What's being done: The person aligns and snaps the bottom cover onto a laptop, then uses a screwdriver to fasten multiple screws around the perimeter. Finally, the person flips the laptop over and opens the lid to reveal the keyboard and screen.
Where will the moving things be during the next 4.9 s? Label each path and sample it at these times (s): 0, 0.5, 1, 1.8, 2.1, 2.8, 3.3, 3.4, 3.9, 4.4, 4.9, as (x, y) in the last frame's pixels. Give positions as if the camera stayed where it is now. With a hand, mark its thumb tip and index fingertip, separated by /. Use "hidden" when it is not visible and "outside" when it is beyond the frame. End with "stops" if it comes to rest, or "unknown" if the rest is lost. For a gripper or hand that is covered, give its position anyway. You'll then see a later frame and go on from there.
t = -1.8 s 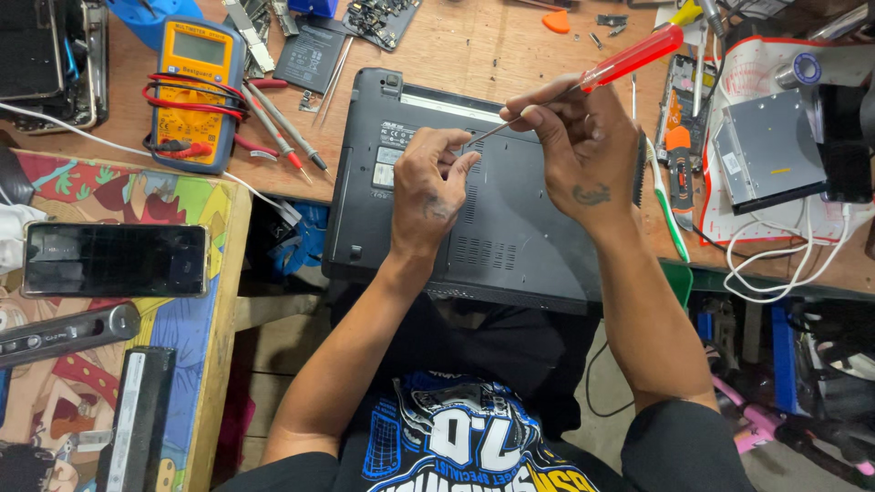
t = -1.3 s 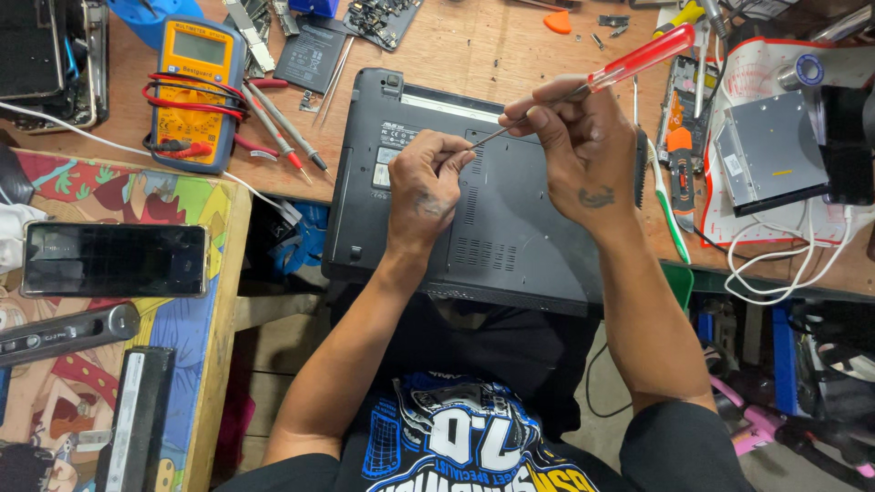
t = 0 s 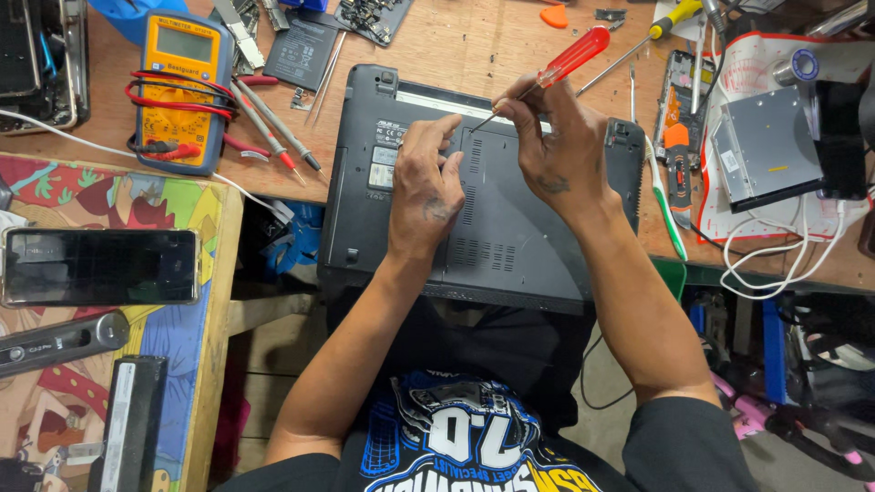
red-handled screwdriver: (554, 74) (548, 77) (533, 42) (542, 32) (541, 21) (541, 30) (519, 48) (520, 45) (517, 35) (560, 35) (565, 21)
left hand: (457, 155)/(458, 115) (455, 156)/(460, 117) (460, 136)/(463, 104) (483, 112)/(493, 107) (486, 110)/(490, 107) (484, 114)/(489, 104) (481, 114)/(490, 106) (482, 112)/(490, 106) (483, 112)/(488, 103) (484, 115)/(491, 110) (491, 114)/(493, 107)
right hand: (505, 97)/(517, 91) (501, 101)/(514, 94) (482, 78)/(511, 85) (509, 45)/outside (522, 39)/outside (490, 71)/(516, 76) (474, 88)/(510, 93) (475, 87)/(506, 87) (485, 78)/(512, 82) (527, 45)/outside (539, 36)/outside

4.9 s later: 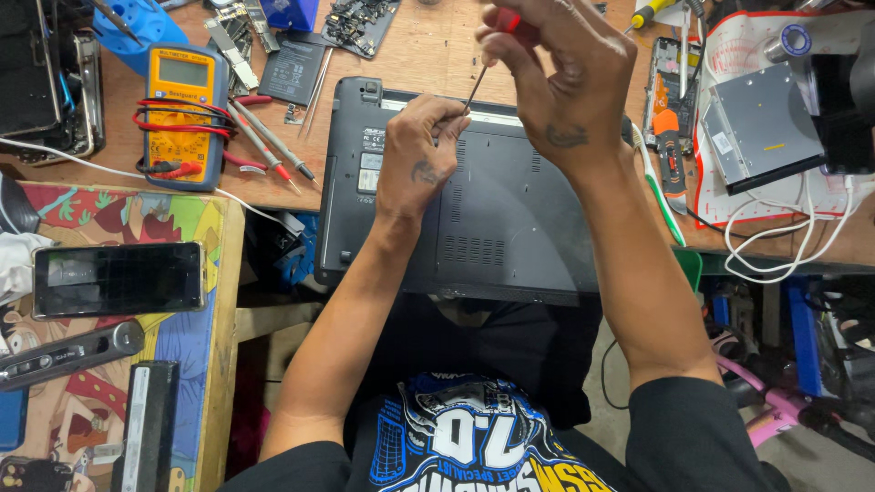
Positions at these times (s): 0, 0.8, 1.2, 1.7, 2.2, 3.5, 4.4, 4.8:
red-handled screwdriver: (506, 25) (487, 31) (478, 37) (399, 41) (401, 40) (490, 43) (511, 62) (509, 58)
left hand: (465, 118)/(467, 111) (459, 116)/(462, 110) (459, 116)/(462, 112) (441, 113)/(448, 109) (445, 106)/(450, 103) (457, 113)/(468, 103) (467, 126)/(477, 116) (467, 125)/(476, 115)
right hand: (485, 41)/(502, 4) (467, 45)/(499, 10) (446, 43)/outside outside outside (489, 92)/(471, 28) (498, 77)/(524, 15) (497, 73)/(522, 10)

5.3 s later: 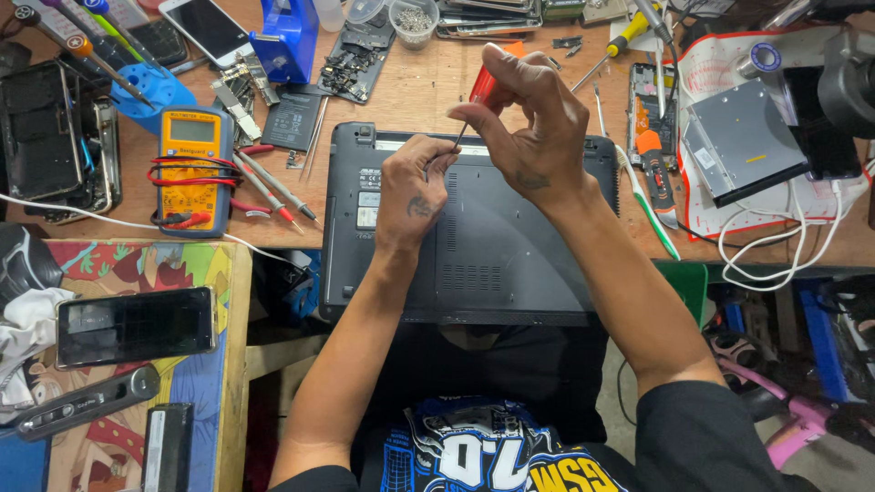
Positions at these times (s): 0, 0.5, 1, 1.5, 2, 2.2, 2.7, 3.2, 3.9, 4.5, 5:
red-handled screwdriver: (480, 93) (484, 88) (484, 86) (473, 91) (471, 94) (473, 93) (487, 70) (486, 46) (521, 44) (525, 78) (546, 74)
right hand: (458, 110)/(489, 51) (461, 106)/(499, 57) (466, 98)/(484, 57) (455, 102)/(473, 52) (448, 105)/(463, 46) (449, 101)/(466, 51) (470, 93)/(500, 21) (476, 59)/(497, 1) (503, 57)/(549, 0) (499, 92)/(561, 29) (515, 87)/(598, 13)

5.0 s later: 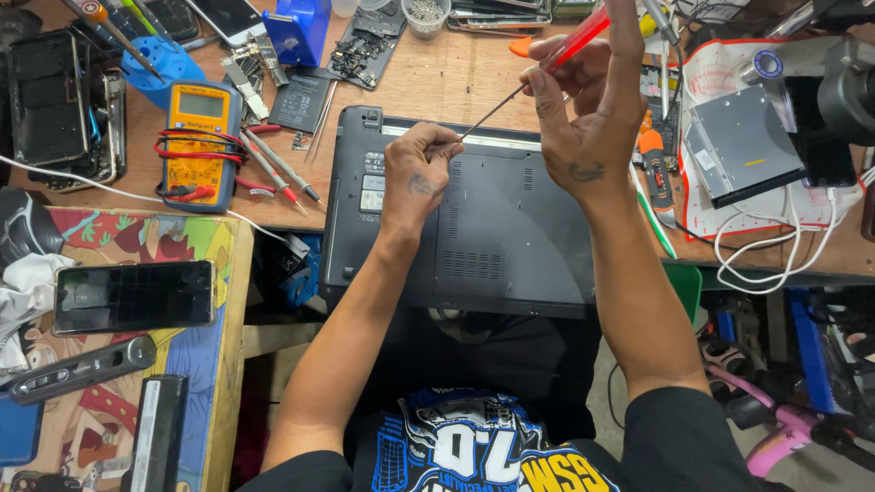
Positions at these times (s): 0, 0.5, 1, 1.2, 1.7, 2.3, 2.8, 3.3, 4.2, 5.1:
red-handled screwdriver: (561, 56) (579, 76) (588, 80) (581, 80) (581, 80) (587, 85) (581, 81) (588, 74) (594, 83) (600, 74)
left hand: (458, 140)/(462, 140) (499, 158)/(499, 152) (505, 155)/(530, 144) (504, 159)/(530, 145) (507, 153)/(529, 146) (510, 145)/(525, 142) (537, 141)/(545, 138) (543, 142)/(550, 128) (542, 137)/(553, 130) (550, 134)/(551, 138)
right hand: (529, 69)/outside (537, 107)/(553, 96) (561, 100)/(575, 97) (557, 105)/(570, 99) (555, 108)/(561, 99) (551, 109)/(580, 109) (535, 109)/(571, 109) (548, 106)/(570, 111) (557, 111)/(556, 98) (597, 76)/(611, 40)

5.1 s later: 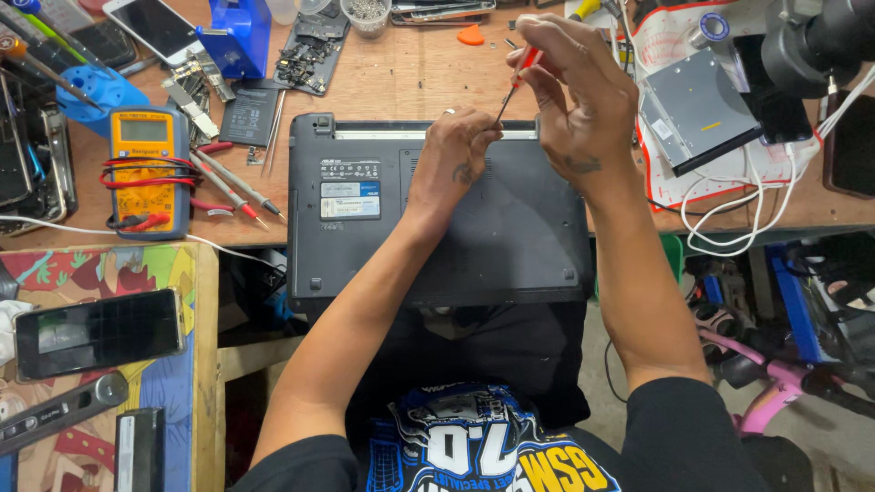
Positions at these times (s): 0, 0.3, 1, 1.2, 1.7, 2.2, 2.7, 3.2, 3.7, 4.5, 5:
red-handled screwdriver: (525, 63) (538, 59) (533, 50) (529, 54) (542, 49) (538, 50) (534, 57) (533, 63) (543, 61) (552, 43) (454, 25)
left hand: (497, 127)/(499, 131) (496, 128)/(498, 127) (494, 127)/(498, 126) (492, 129)/(499, 125) (491, 128)/(498, 125) (491, 131)/(496, 127) (491, 132)/(498, 130) (488, 133)/(497, 131) (489, 136)/(497, 132) (471, 128)/(479, 112) (406, 124)/(406, 116)
right hand: (524, 65)/(527, 28) (514, 61)/(545, 20) (511, 61)/(542, 7) (519, 64)/(527, 19) (513, 48)/(554, 15) (503, 52)/(535, 20) (518, 67)/(528, 28) (517, 74)/(536, 19) (507, 63)/(546, 22) (522, 50)/outside (443, 41)/outside

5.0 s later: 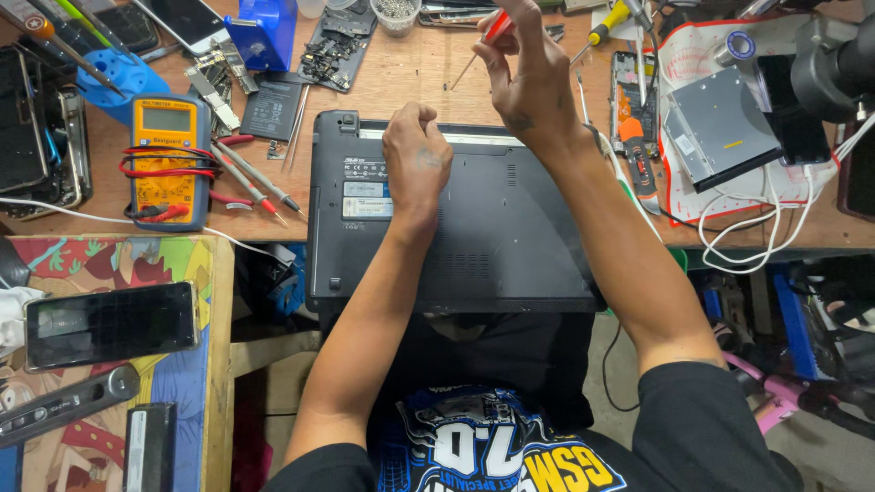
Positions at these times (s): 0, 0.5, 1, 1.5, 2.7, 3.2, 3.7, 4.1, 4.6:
red-handled screwdriver: (494, 30) (495, 30) (557, 47) (596, 57) (682, 78) stops
left hand: (431, 124)/(431, 117) (433, 123)/(432, 119) (465, 121)/(451, 96) (482, 123)/(480, 119) (584, 143)/(594, 140) (550, 155)/(582, 131) (553, 144)/(569, 132) stops
right hand: (479, 45)/outside (480, 41)/outside (533, 54)/outside (568, 63)/(649, 12) (636, 103)/(645, 101) (635, 106)/(643, 107) (638, 102)/(642, 100) stops

